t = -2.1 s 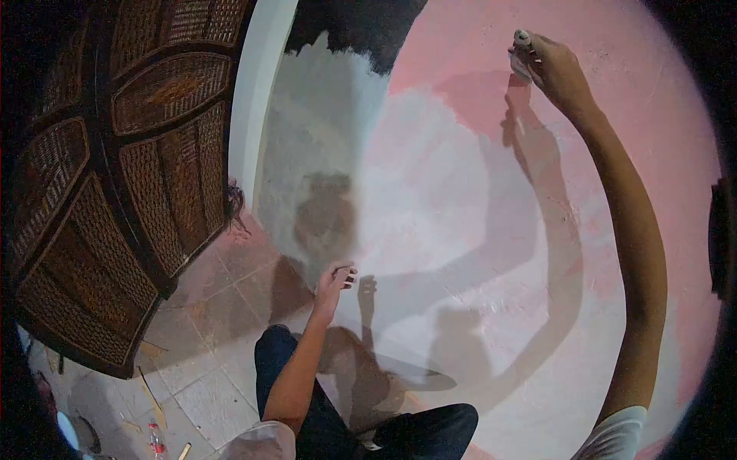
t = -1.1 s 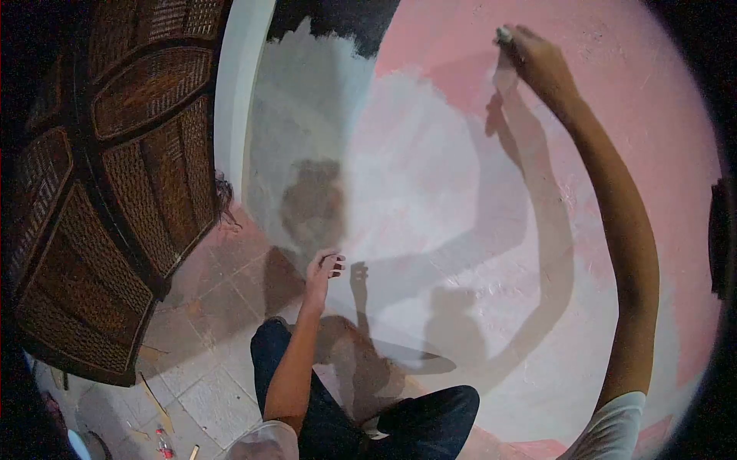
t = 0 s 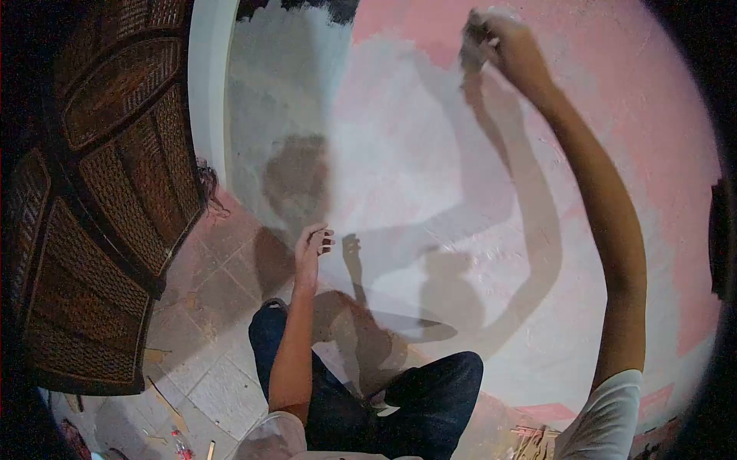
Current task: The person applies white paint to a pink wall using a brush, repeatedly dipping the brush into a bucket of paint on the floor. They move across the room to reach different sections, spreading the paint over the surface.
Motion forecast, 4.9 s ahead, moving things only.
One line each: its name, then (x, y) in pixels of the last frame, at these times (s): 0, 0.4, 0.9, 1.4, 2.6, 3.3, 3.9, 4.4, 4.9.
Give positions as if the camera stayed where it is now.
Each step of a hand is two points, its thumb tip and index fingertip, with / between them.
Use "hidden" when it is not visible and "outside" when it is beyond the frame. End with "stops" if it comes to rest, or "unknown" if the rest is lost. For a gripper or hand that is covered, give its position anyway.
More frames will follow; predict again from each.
paintbrush: (472, 40) (418, 73) (426, 62) (410, 67) (435, 41) (447, 2) (433, 14) (416, 14) (396, 15)
left hand: (320, 232)/(325, 226) (316, 232)/(322, 226) (315, 230)/(321, 224) (315, 230)/(321, 224) (305, 228)/(312, 221) (306, 230)/(313, 224) (304, 229)/(312, 222) (303, 230)/(310, 224) (296, 228)/(304, 222)
right hand: (476, 40)/(474, 26) (430, 81)/(420, 71) (430, 68)/(424, 60) (417, 69)/(410, 61) (435, 66)/(414, 52) (431, 29)/(417, 16) (419, 37)/(401, 22) outside outside

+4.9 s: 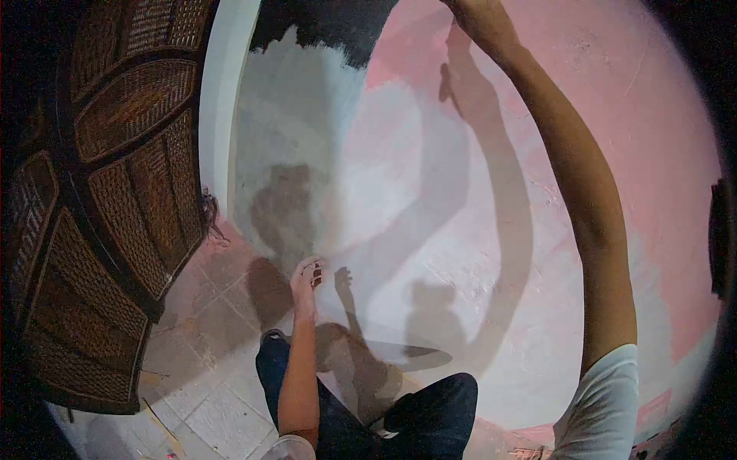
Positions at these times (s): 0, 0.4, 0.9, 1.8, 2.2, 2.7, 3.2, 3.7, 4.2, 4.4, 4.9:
paintbrush: (412, 76) (398, 78) (418, 120) (519, 84) (480, 148) (475, 266) (522, 406) outside outside outside outside
left hand: (311, 265)/(316, 259) (312, 265)/(318, 260) (314, 266)/(321, 260) (321, 266)/(326, 261) (323, 266)/(330, 261) (321, 269)/(327, 265) (361, 289)/(363, 285) (425, 375)/(425, 373) (405, 404)/(402, 401) stops
right hand: (443, 3)/outside (395, 80)/(392, 67) (406, 147)/(395, 139) (523, 84)/(521, 78) (470, 178)/(462, 162) (482, 269)/(482, 258) (530, 421)/(525, 419) outside outside outside outside

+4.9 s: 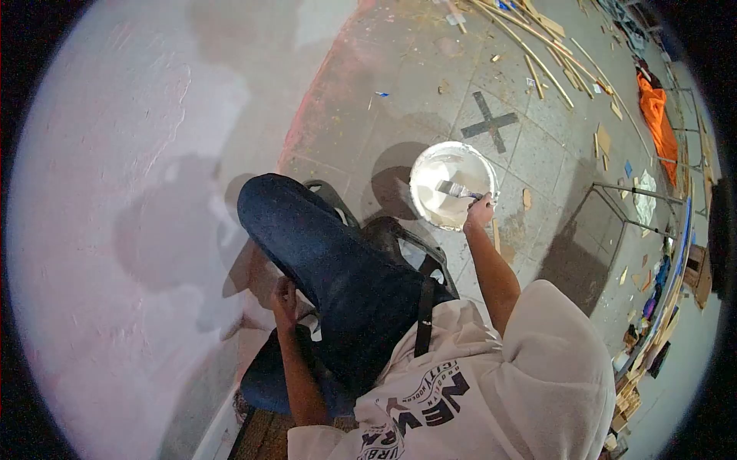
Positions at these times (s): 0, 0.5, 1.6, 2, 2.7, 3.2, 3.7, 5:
paintbrush: (461, 191) (454, 189) (445, 197) (449, 196) (428, 145) (46, 363) hidden outside
left hand: (289, 282)/(289, 277) (284, 283)/(288, 277) (288, 282)/(290, 275) (289, 281)/(291, 276) (261, 288)/(261, 281) (212, 389)/(205, 383) (236, 424)/(232, 420) (235, 432)/(230, 428)
right hand: (485, 193)/(474, 198) (449, 197)/(449, 203) (443, 205)/(443, 206) (443, 204)/(445, 208) (432, 177)/(424, 168) (75, 375)/(70, 355) unknown

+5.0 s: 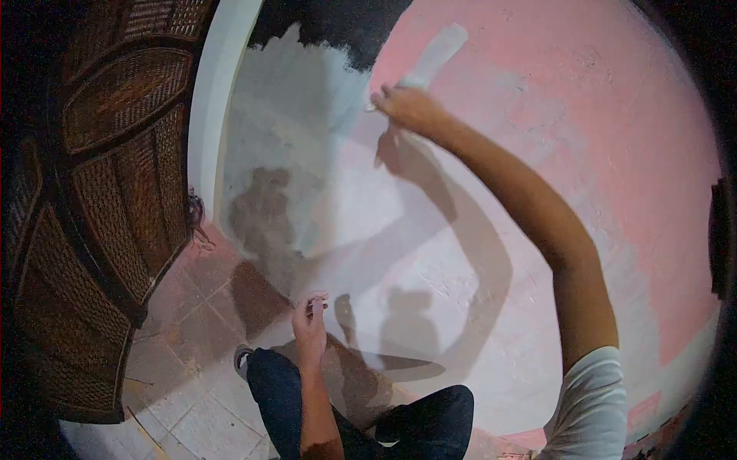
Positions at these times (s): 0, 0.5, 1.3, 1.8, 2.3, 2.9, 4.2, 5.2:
paintbrush: (403, 89) (418, 43) (361, 62) (350, 90) (366, 82) (383, 80) (402, 23) (436, 3)
left hand: (316, 300)/(323, 296) (313, 298)/(321, 295) (311, 296)/(318, 292) (306, 299)/(313, 295) (304, 303)/(312, 298) (298, 301)/(305, 295) (291, 305)/(300, 301) (295, 299)/(303, 294)
right hand: (384, 107)/(377, 95) (413, 58)/(405, 46) (368, 78)/(368, 71) (354, 97)/(358, 90) (367, 91)/(369, 81) (362, 96)/(361, 89) (396, 32)/(395, 25) (427, 11)/(429, 7)

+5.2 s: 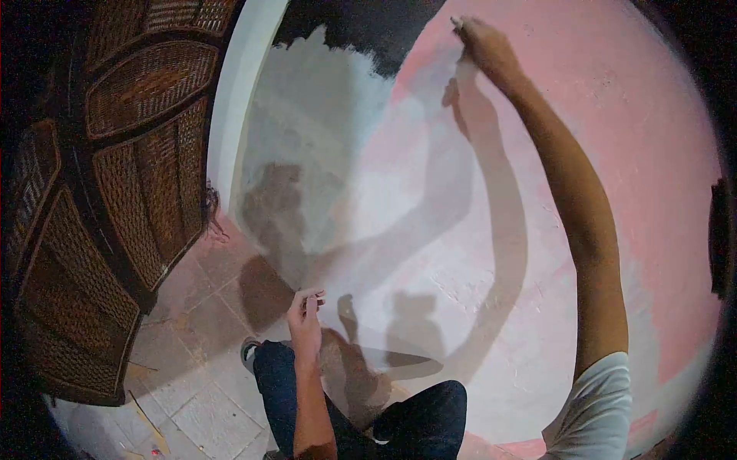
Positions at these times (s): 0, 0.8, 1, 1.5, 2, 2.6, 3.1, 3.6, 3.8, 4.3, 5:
paintbrush: (459, 28) (386, 54) (404, 50) (413, 49) (398, 55) (412, 39) (434, 31) (438, 22) (426, 32) (419, 52) (382, 84)
right hand: (450, 36)/(452, 31) (396, 61)/(387, 49) (396, 72)/(388, 59) (415, 56)/(409, 45) (397, 72)/(387, 58) (413, 50)/(409, 39) (419, 49)/(407, 32) (440, 28)/(431, 14) (433, 40)/(421, 26) (420, 60)/(416, 49) (390, 84)/(386, 80)

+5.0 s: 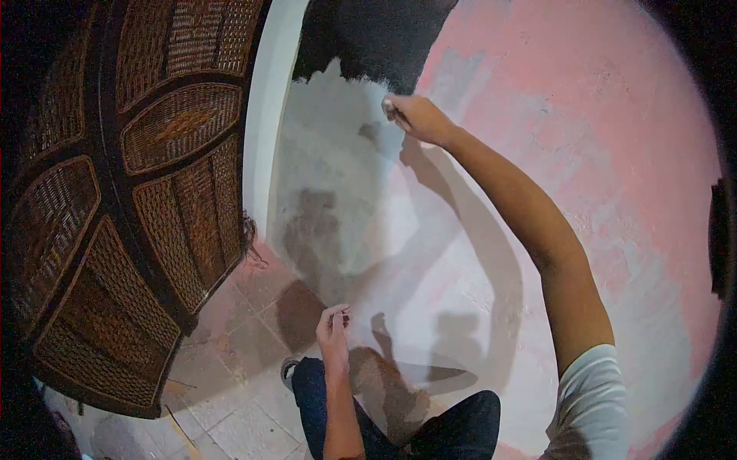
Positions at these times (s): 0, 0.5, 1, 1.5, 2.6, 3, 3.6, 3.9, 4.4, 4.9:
paintbrush: (390, 109) (397, 152) (521, 289) outside outside outside outside outside outside outside
dark plastic stool: hidden hidden hidden outside (407, 456) (372, 448) outside outside stops
left hand: (339, 313)/(346, 309) (338, 313)/(346, 308) (408, 319)/(415, 318) (482, 381)/(486, 380) outside outside (355, 451)/(354, 448) (419, 439)/(416, 436) (446, 396)/(445, 392) (462, 412)/(459, 409)
right hand: (398, 109)/(394, 105) (387, 172)/(378, 159) (545, 287)/(547, 279) outside outside outside outside outside outside outside

